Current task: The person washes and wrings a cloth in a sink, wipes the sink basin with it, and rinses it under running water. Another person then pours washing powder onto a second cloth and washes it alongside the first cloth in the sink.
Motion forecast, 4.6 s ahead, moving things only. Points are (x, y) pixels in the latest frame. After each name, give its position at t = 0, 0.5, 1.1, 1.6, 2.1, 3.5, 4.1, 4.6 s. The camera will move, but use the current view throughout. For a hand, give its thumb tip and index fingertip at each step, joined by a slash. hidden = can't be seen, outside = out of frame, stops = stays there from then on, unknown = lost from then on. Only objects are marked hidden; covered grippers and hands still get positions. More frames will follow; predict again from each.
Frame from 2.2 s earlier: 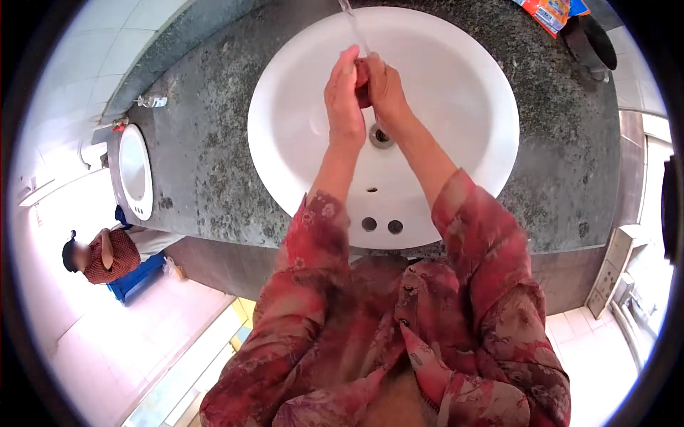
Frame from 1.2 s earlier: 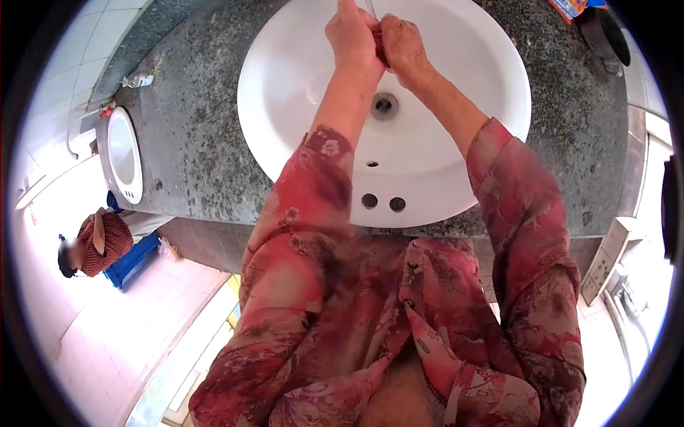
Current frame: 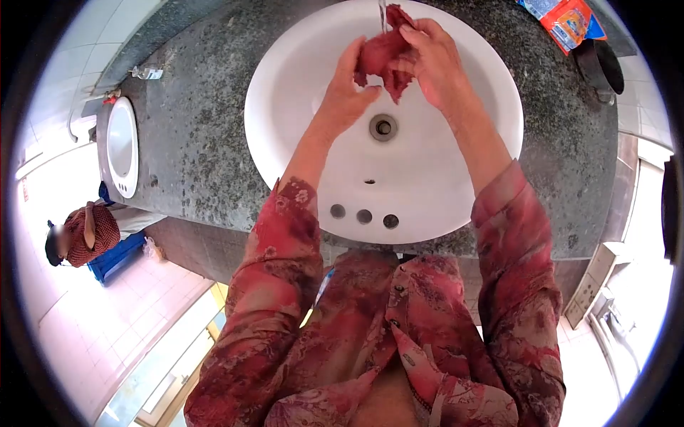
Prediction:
dark red cloth: (385, 56) (363, 87) (352, 76) (357, 64) (368, 94) (378, 87) (377, 88) (364, 83)
left hand: (375, 71)/(367, 51) (363, 67)/(365, 52) (327, 57)/(362, 61) (338, 56)/(363, 53) (354, 68)/(371, 65) (365, 64)/(381, 61) (350, 62)/(373, 61) (338, 62)/(359, 69)
right hand: (407, 26)/(404, 26) (414, 56)/(420, 22) (340, 114)/(342, 101) (346, 71)/(358, 74) (375, 69)/(379, 75) (380, 48)/(388, 59) (394, 58)/(382, 60) (354, 69)/(363, 59)

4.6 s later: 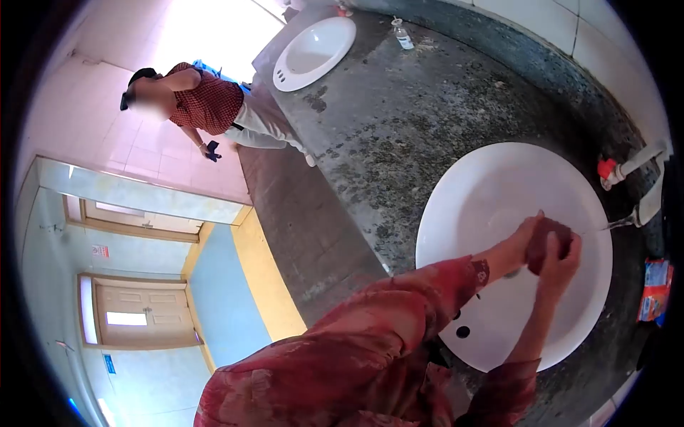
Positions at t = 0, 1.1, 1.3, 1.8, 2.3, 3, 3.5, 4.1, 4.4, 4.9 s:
dark red cloth: (546, 243) (534, 221) (538, 236) (550, 248) (554, 255) (542, 255) (537, 253) (551, 235) (549, 248) (552, 249)
left hand: (545, 211)/(548, 228) (526, 192)/(544, 209) (539, 206)/(551, 219) (561, 219)/(567, 232) (565, 217)/(569, 233) (554, 226)/(559, 243) (571, 217)/(561, 225) (542, 211)/(562, 226) (555, 223)/(563, 234) (564, 222)/(563, 231)
right hand: (555, 235)/(562, 232) (542, 225)/(548, 222) (549, 215)/(552, 223) (569, 224)/(569, 228) (573, 232)/(572, 232) (558, 234)/(559, 239) (554, 256)/(557, 243) (524, 240)/(532, 239) (570, 227)/(568, 237) (568, 240)/(564, 246)

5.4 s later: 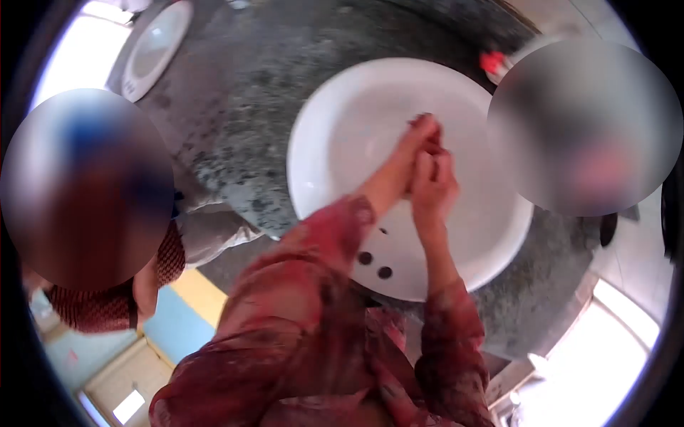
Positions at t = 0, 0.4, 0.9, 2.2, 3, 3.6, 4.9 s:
dark red cloth: (430, 139) (455, 149) (446, 183) (475, 224) (470, 234) (440, 282) (461, 261)
left hand: (432, 123)/(434, 135) (458, 119)/(463, 120) (440, 139)/(454, 151) (497, 184)/(492, 183) (477, 265)/(479, 246) (463, 289)/(459, 286) (449, 274)/(449, 258)
right hand: (430, 152)/(434, 159) (465, 158)/(487, 139) (472, 169)/(469, 145) (495, 190)/(476, 179) (479, 225)/(479, 211) (467, 255)/(457, 244) (583, 192)/(586, 177)

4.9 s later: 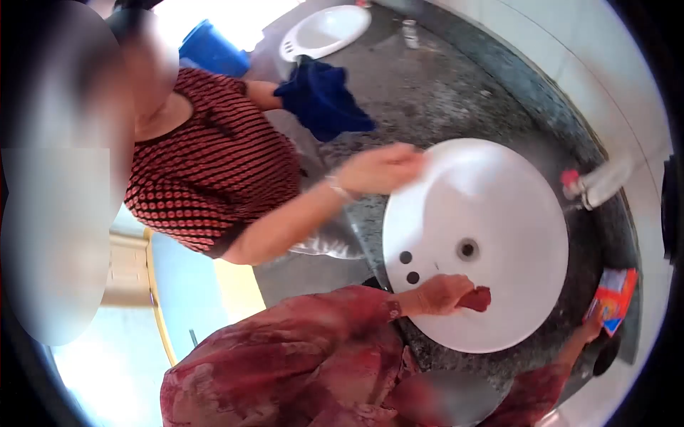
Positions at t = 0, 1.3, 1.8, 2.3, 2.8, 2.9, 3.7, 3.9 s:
dark red cloth: (476, 299) (485, 278) stops
orange washing powder bag: (612, 300) (593, 178) (569, 193) (588, 228) (578, 199) (567, 196) (570, 231) (574, 244)
left hand: (461, 307)/(468, 290) (524, 206)/(537, 203) (499, 215)/(519, 215) (518, 210)/(533, 210) (523, 223)/(532, 216) (525, 227)/(532, 221) (498, 221)/(509, 213) (497, 252)/(506, 238)
right hand: (596, 322)/(604, 307) (626, 208)/(632, 190) (607, 223)/(615, 217) (619, 262)/(621, 259) (614, 225)/(619, 228) (609, 221)/(614, 226) (606, 262)/(610, 266) (602, 280)/(608, 282)

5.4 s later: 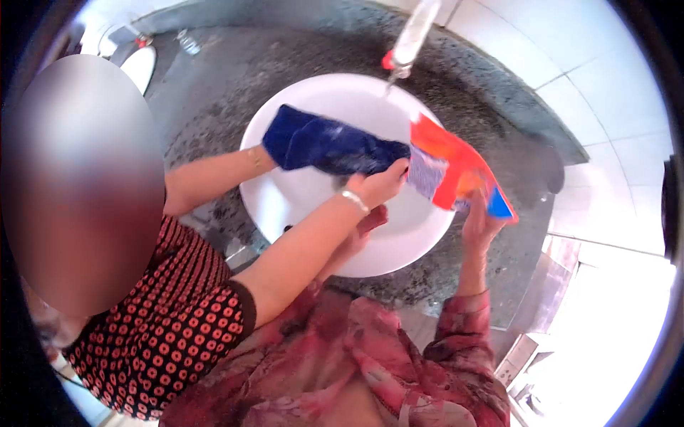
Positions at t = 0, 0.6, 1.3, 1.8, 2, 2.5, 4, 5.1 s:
dark red cloth: (373, 220) (374, 215) (371, 215) (372, 216) (371, 217) (370, 215) (429, 146) (417, 99)
orange washing powder bag: (456, 171) (505, 118) (504, 128) (502, 129) (502, 126) (510, 112) (519, 114) (519, 114)
left hand: (398, 184)/(389, 180) (372, 226)/(367, 211) (370, 226)/(365, 207) (369, 225)/(365, 210) (369, 225)/(364, 210) (370, 225)/(363, 211) (420, 134)/(413, 130) (421, 106)/(422, 100)
right hand: (470, 190)/(473, 178) (518, 129)/(518, 124) (532, 123)/(541, 113) (526, 119)/(533, 111) (528, 118)/(531, 115) (535, 104)/(542, 94) (453, 138)/(439, 145) (410, 93)/(420, 92)

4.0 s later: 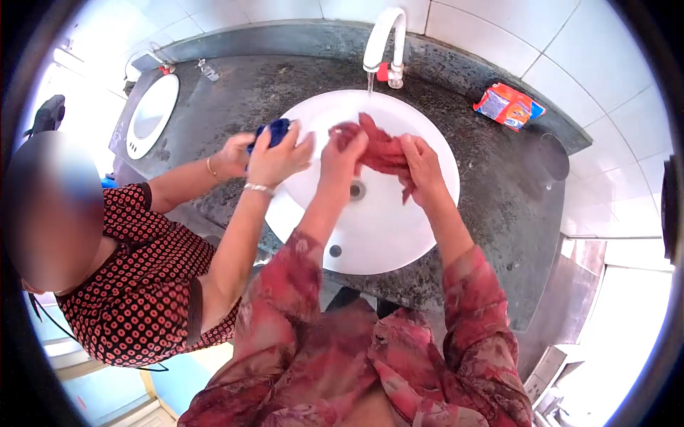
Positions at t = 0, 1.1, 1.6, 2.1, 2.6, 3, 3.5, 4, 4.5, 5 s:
dark red cloth: (379, 149) (367, 101) (368, 121) (348, 113) (382, 107) (381, 118) (364, 105) (357, 121) (367, 137) (362, 138)
left hand: (363, 138)/(361, 135) (373, 108)/(377, 101) (355, 105)/(371, 101) (346, 96)/(359, 90) (345, 96)/(358, 95) (357, 98)/(380, 98) (352, 95)/(373, 97) (353, 101)/(369, 111) (358, 113)/(371, 115) (357, 110)/(363, 112)
right hand: (405, 137)/(394, 147) (356, 96)/(370, 94) (367, 106)/(375, 99) (354, 114)/(365, 99) (420, 88)/(401, 89) (379, 86)/(385, 91) (365, 93)/(372, 94) (365, 104)/(371, 109) (372, 109)/(378, 116) (375, 125)/(362, 128)

